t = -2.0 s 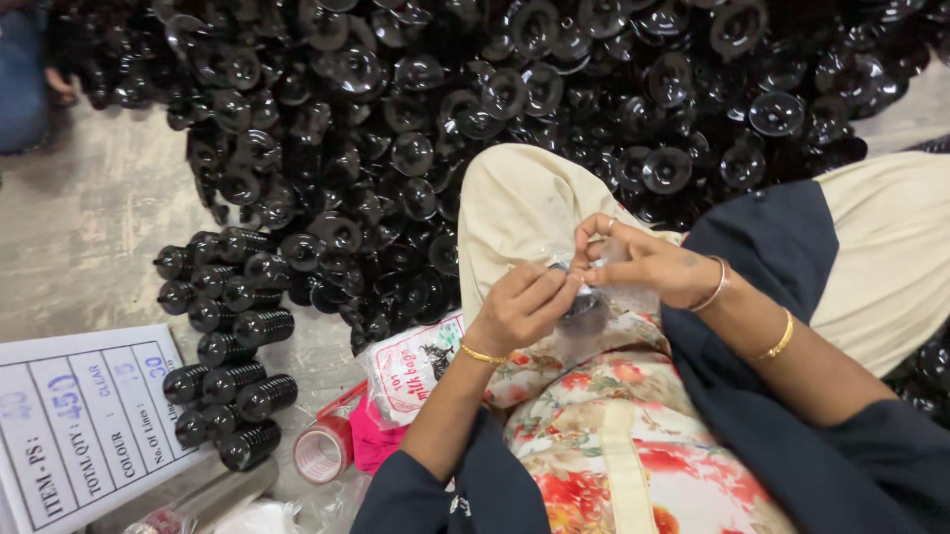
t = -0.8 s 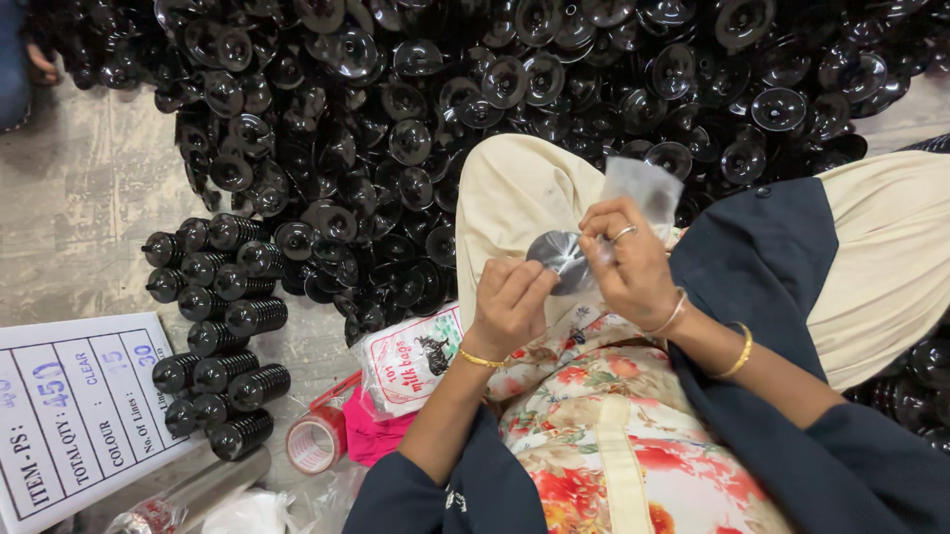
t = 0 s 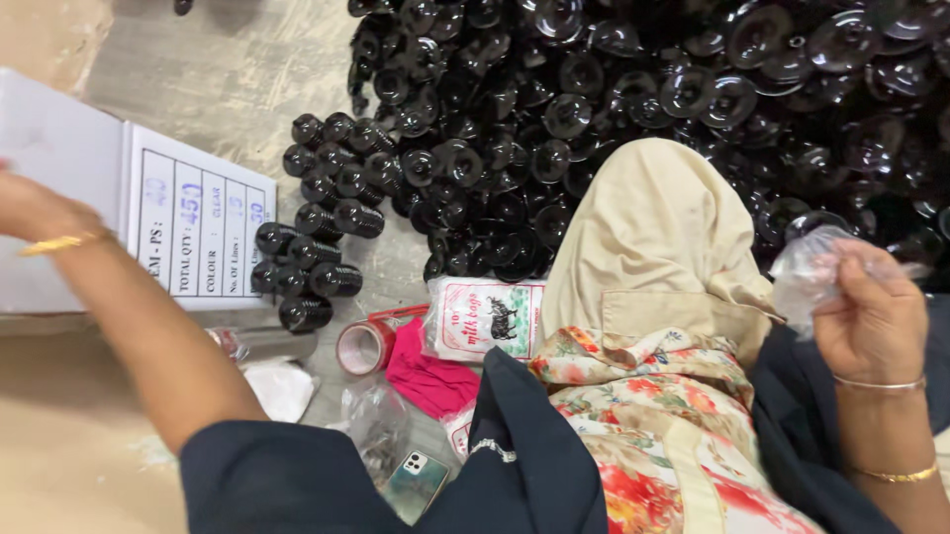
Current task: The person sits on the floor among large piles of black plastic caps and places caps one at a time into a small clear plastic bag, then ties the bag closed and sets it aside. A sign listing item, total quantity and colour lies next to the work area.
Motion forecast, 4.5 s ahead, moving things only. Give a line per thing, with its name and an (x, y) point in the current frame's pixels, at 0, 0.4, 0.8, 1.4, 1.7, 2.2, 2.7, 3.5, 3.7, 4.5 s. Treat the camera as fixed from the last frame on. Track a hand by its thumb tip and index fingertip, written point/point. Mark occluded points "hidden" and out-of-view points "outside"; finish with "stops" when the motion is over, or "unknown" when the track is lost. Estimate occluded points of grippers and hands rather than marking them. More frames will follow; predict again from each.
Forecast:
clear plastic bag: (816, 274) (837, 282) (806, 283) (798, 286) (780, 270) (767, 251) (759, 254) (637, 289) (625, 217) (692, 228)
stack of black caps: (335, 279) (335, 279) (349, 278) (380, 265) (473, 214) (655, 200) (655, 192) (655, 192) (655, 192) (684, 233)
right hand: (842, 267)/(848, 260) (860, 268)/(881, 276) (831, 262)/(841, 268) (835, 264)/(832, 276) (820, 257)/(808, 262) (785, 248)/(768, 246) (747, 258)/(732, 267) (700, 266)/(729, 286) (670, 179)/(683, 194) (739, 263)/(735, 250)

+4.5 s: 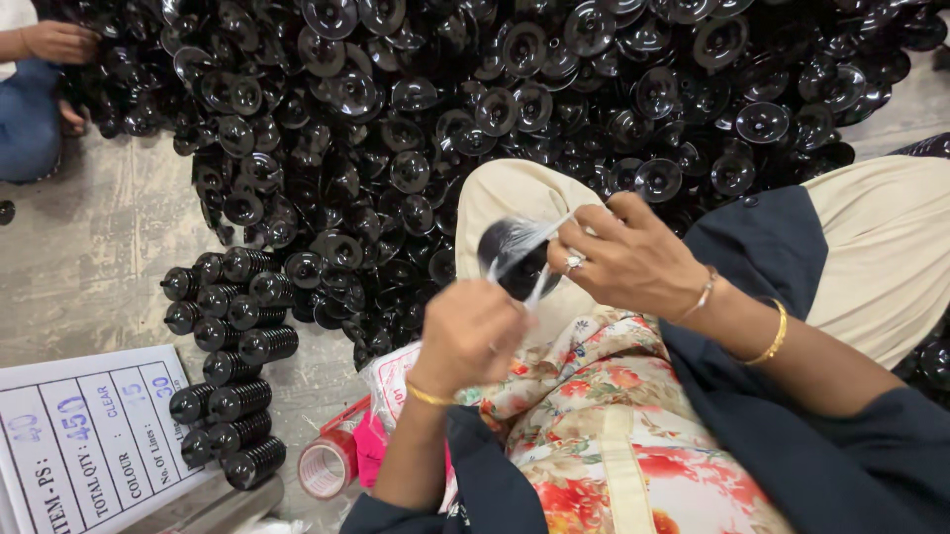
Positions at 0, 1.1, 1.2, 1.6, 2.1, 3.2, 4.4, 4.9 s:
clear plastic bag: (522, 249) (551, 257) (548, 269) (556, 292) (545, 262) (541, 254) (576, 308) (553, 298)
stack of black caps: (515, 258) (548, 257) (544, 269) (555, 295) (544, 262) (541, 257) (576, 311) (553, 301)
left hand: (522, 319)/(513, 320) (529, 322)/(546, 298) (554, 337)/(570, 312) (540, 293)/(558, 274) (529, 279)/(545, 262) (546, 285)/(553, 264) (561, 304)/(569, 282) (546, 275)/(545, 269)
right hand: (575, 260)/(564, 252) (593, 214)/(594, 227) (584, 232)/(582, 245) (567, 276)/(563, 284) (556, 290)/(559, 283) (569, 272)/(553, 242) (563, 266)/(564, 273) (556, 280)/(555, 269)

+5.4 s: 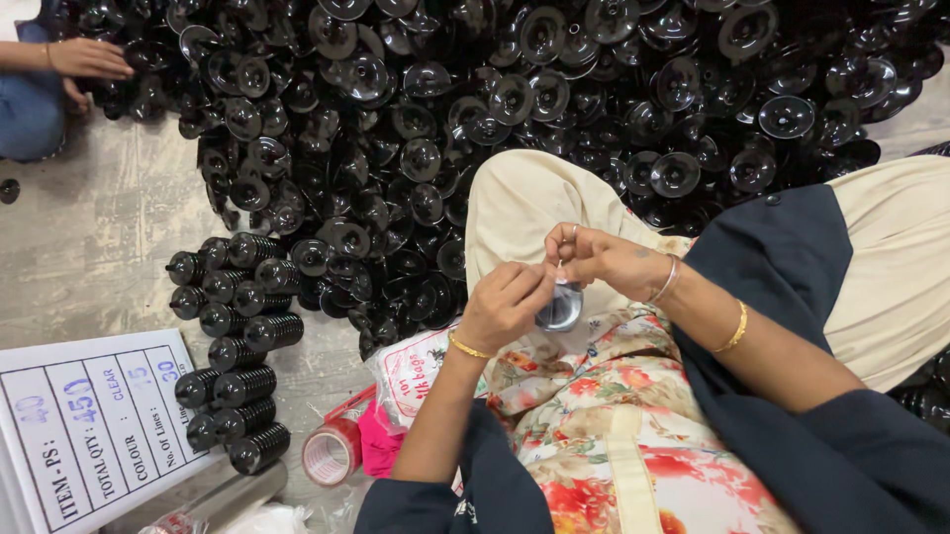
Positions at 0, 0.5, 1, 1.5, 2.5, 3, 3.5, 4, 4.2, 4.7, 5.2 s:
clear plastic bag: (558, 303) (549, 303) (561, 303) (563, 308) (564, 308) (567, 309) (553, 307) (538, 313) (526, 313) (535, 308) (532, 317)
stack of black caps: (558, 306) (549, 306) (561, 306) (563, 311) (564, 309) (567, 311) (553, 310) (538, 315) (526, 313) (535, 308) (532, 317)
left hand: (539, 290)/(552, 273) (537, 281)/(537, 275) (541, 283)/(538, 274) (543, 281)/(539, 275) (543, 283)/(538, 278) (544, 285)/(540, 279) (530, 299)/(528, 290) (565, 332)/(530, 278) (545, 326)/(506, 276) (552, 319)/(515, 269) (555, 326)/(515, 279)
right hand: (563, 279)/(551, 257) (552, 280)/(551, 263) (557, 275)/(542, 268) (554, 270)/(553, 261) (557, 277)/(555, 271) (559, 281)/(552, 275) (568, 276)/(566, 272) (557, 292)/(551, 275) (558, 301)/(544, 291) (565, 292)/(551, 289) (558, 301)/(549, 297)

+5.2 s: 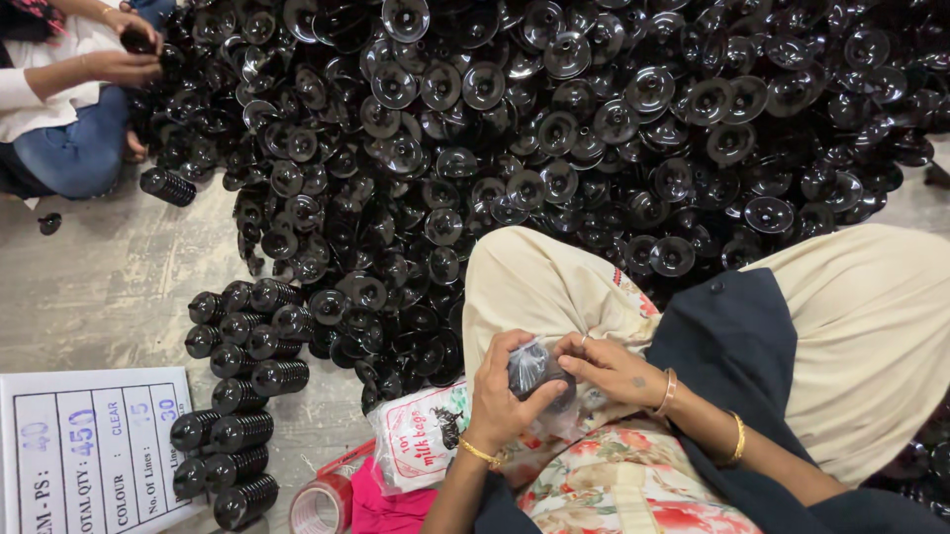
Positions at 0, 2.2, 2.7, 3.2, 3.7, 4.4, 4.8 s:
stack of black caps: (245, 501) (245, 501) (245, 501) (245, 501) (236, 514) (260, 494) (271, 488)
right hand: (564, 364)/(554, 360) (560, 391)/(560, 382) stops

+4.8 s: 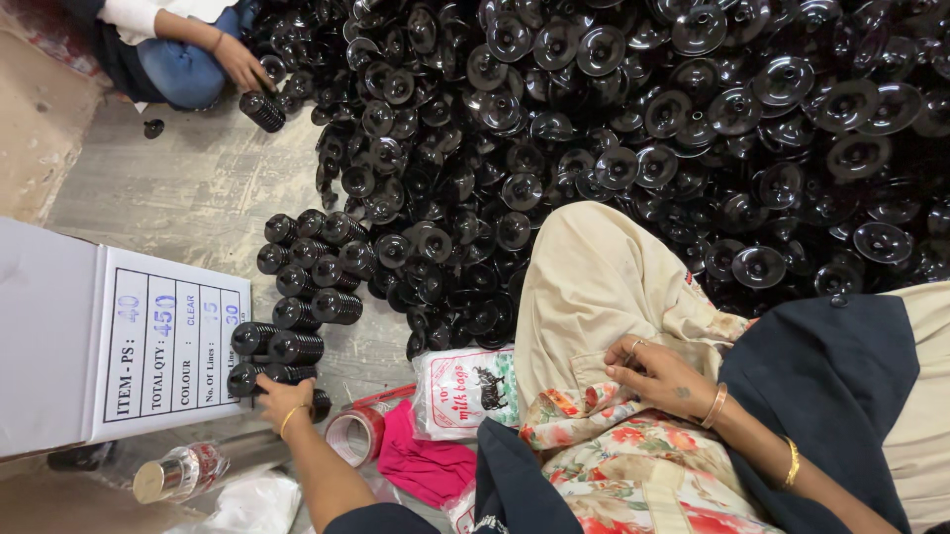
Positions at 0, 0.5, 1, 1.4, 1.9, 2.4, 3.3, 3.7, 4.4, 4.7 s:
stack of black caps: (313, 405) (346, 387) (365, 374) (357, 373) (387, 341) (394, 332) (395, 324) stops
stack of black caps: (289, 375) (322, 354) (335, 344) stops
stack of black caps: (295, 347) (319, 328) (328, 318) stops
left hand: (315, 375)/(255, 369) (341, 364)/(289, 348) (362, 353)/(292, 331) (362, 352)/(300, 374) (408, 328)/(358, 334) (407, 321)/(357, 313) (418, 336)/(376, 304) (409, 340)/(371, 312) (454, 379)/(414, 357) (430, 383)/(431, 371)

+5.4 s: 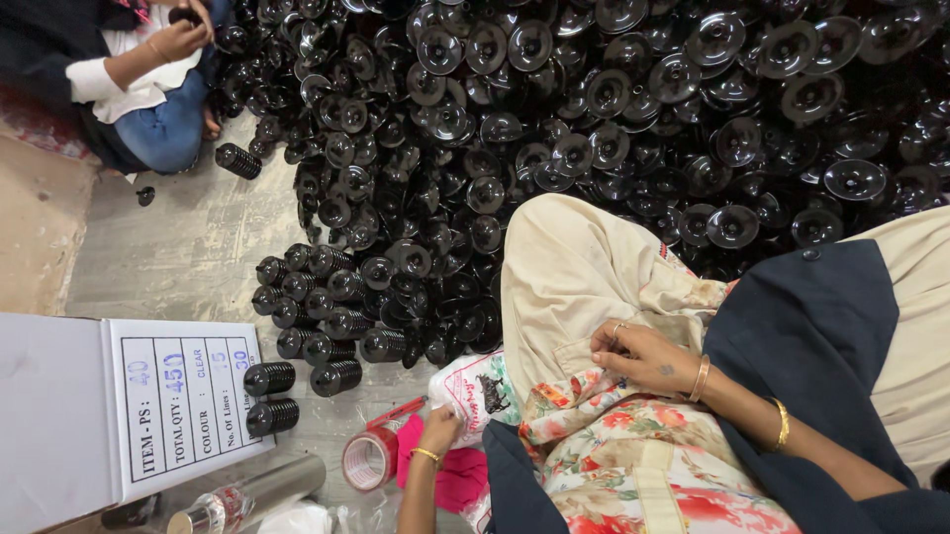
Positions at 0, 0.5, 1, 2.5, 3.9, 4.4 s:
clear plastic bag: hidden hidden (390, 374) (618, 248) (607, 308) (607, 341)
left hand: (467, 410)/(476, 409) (443, 399)/(445, 400) (369, 376)/(368, 373) (534, 324)/(496, 244) (563, 297)/(560, 302) (573, 310)/(570, 308)
right hand: (598, 359)/(597, 353) (599, 359)/(598, 353) (597, 356)/(595, 350) (622, 275)/(615, 264) (624, 265)/(633, 252) (620, 287)/(619, 287)

